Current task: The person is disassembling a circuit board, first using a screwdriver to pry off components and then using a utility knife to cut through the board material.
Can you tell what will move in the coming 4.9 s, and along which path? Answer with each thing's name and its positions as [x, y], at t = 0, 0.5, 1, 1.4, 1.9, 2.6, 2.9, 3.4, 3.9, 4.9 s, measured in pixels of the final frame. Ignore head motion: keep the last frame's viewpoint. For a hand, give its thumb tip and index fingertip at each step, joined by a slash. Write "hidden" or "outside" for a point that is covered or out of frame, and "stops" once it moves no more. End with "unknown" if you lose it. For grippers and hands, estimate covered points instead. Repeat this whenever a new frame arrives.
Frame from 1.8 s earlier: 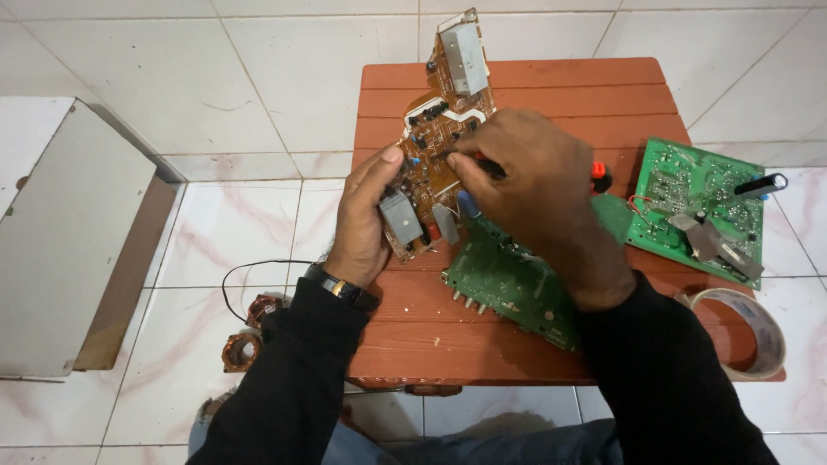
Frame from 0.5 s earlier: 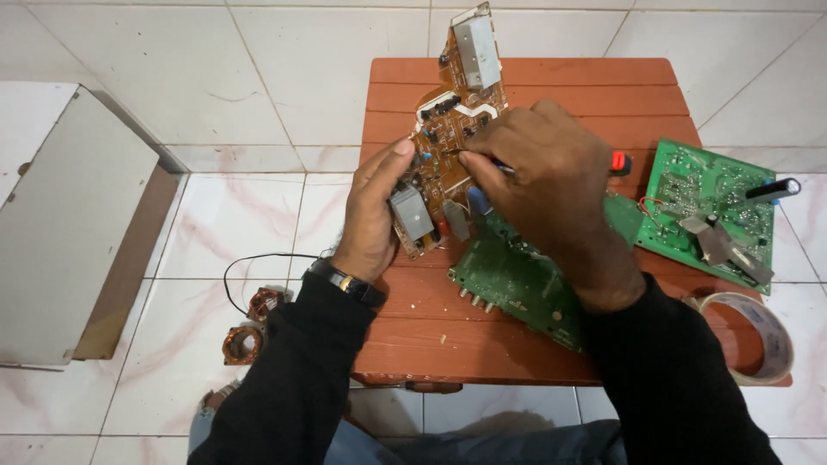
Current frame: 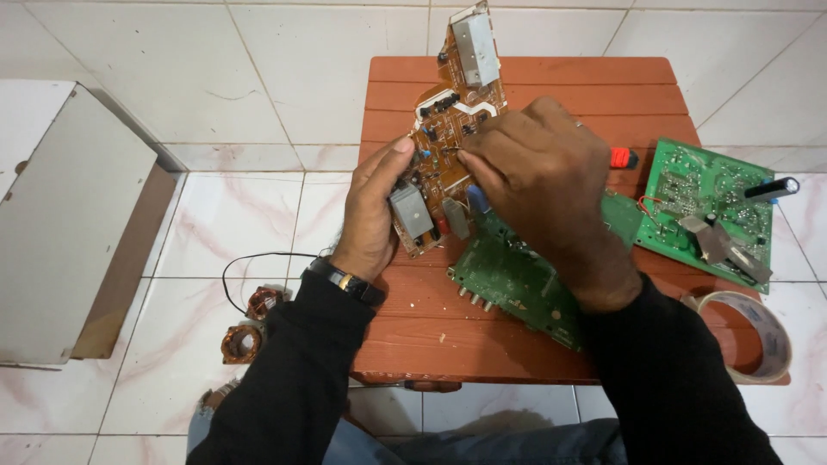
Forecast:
red and black screwdriver: [620, 158] [618, 170] [503, 162] [505, 158] [528, 146] [551, 129] [540, 138] [522, 153] [500, 174] [613, 179]
left hand: [401, 149]/[432, 143] [403, 149]/[427, 159] [405, 147]/[435, 146] [404, 148]/[433, 134] [404, 147]/[429, 142] [373, 141]/[393, 145] [374, 143]/[400, 145] [399, 152]/[424, 132] [398, 152]/[425, 135] [390, 149]/[428, 137]
right hand: [462, 138]/[471, 151] [462, 137]/[479, 153] [464, 146]/[475, 152] [467, 145]/[476, 146] [484, 129]/[493, 127] [505, 108]/[515, 107] [499, 119]/[503, 116] [483, 142]/[493, 135] [463, 175]/[468, 157] [480, 147]/[467, 151]

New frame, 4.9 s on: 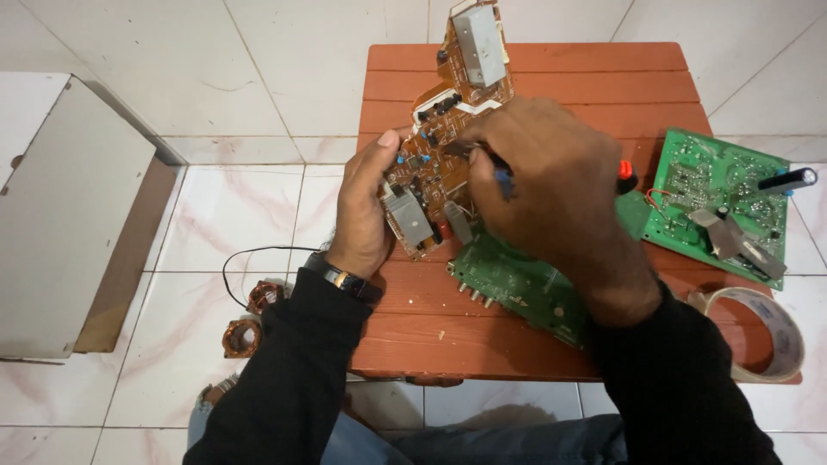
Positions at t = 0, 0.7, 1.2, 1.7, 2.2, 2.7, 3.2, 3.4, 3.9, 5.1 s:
red and black screwdriver: [625, 173] [613, 174] [605, 174] [602, 164] stops
left hand: [386, 142]/[426, 129] [386, 144]/[425, 126] [388, 140]/[418, 158] [377, 134]/[427, 130] [383, 136]/[432, 133] [377, 134]/[426, 135] [376, 131]/[427, 137] [380, 132]/[433, 138] stops
right hand: [481, 139]/[468, 143] [463, 147]/[452, 142] [452, 148]/[448, 155] [450, 159]/[446, 162] [443, 156]/[440, 154] [449, 159]/[443, 159] [444, 156]/[441, 154] [448, 157]/[439, 156] [447, 160]/[441, 158] [451, 157]/[448, 160]

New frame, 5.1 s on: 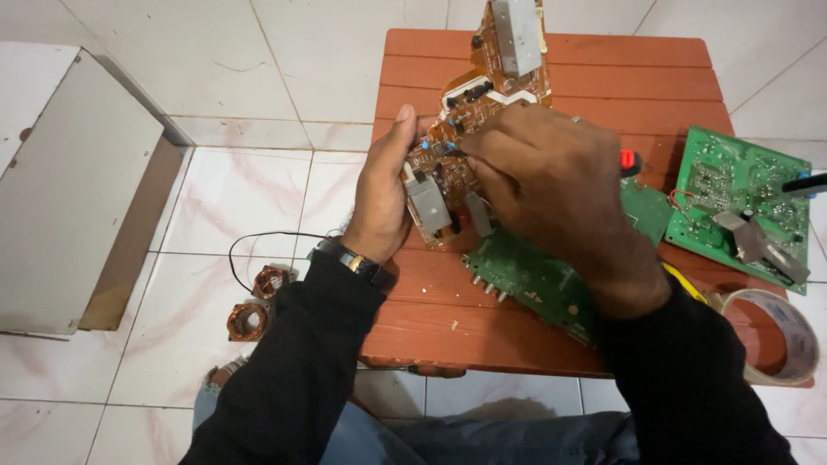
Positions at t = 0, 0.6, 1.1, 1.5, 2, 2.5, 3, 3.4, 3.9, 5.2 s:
red and black screwdriver: [628, 160] [629, 164] [628, 166] [627, 168] [625, 171] [625, 171] [626, 170] [625, 168] [626, 169] [618, 175]

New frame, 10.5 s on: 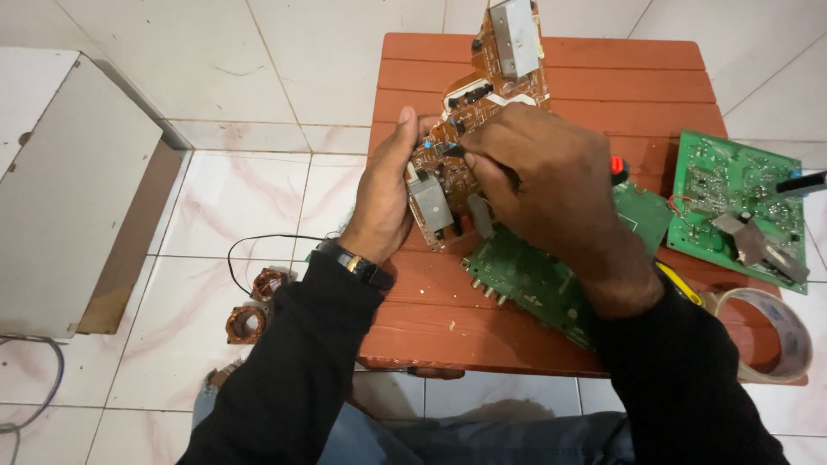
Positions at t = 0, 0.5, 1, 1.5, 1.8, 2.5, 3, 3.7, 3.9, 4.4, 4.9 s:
red and black screwdriver: [618, 168] [622, 162] [657, 167] [537, 150] [538, 146] [539, 143] [537, 141] [634, 161] [635, 163] [620, 163] [620, 165]
left hand: [401, 117]/[453, 121] [398, 113]/[452, 120] [437, 160]/[452, 116] [437, 160]/[451, 117] [438, 159]/[453, 116] [440, 156]/[453, 125] [419, 121]/[449, 137] [407, 119]/[450, 117] [408, 118]/[450, 115] [407, 118]/[443, 110] [400, 121]/[433, 114]
right hand: [474, 152]/[471, 150] [475, 155]/[470, 142] [507, 125]/[502, 112] [500, 132]/[496, 117] [504, 126]/[502, 114] [505, 122]/[502, 112] [503, 123]/[505, 110] [474, 144]/[479, 152] [475, 136]/[480, 146] [468, 138]/[479, 153] [470, 135]/[485, 156]

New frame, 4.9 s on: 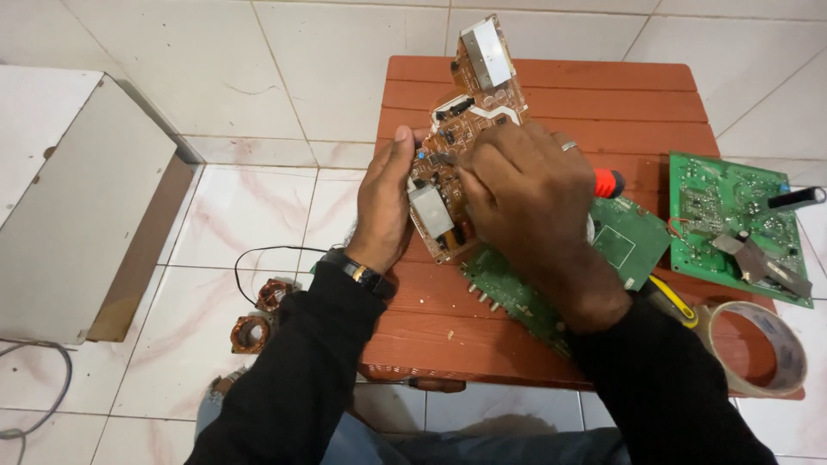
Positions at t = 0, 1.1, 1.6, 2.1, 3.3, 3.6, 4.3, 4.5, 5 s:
left hand: [398, 141]/[431, 134] [399, 137]/[437, 136] [404, 137]/[444, 134] [419, 141]/[456, 138] [420, 143]/[452, 137] [418, 144]/[454, 137] [420, 143]/[456, 142] [418, 143]/[455, 140] [416, 142]/[455, 151]
right hand: [464, 154]/[478, 175] [465, 145]/[480, 173] [461, 160]/[469, 174] [464, 170]/[479, 177] [462, 172]/[477, 172] [466, 174]/[476, 172] [460, 172]/[473, 171] [465, 170]/[470, 166] [463, 168]/[470, 159]

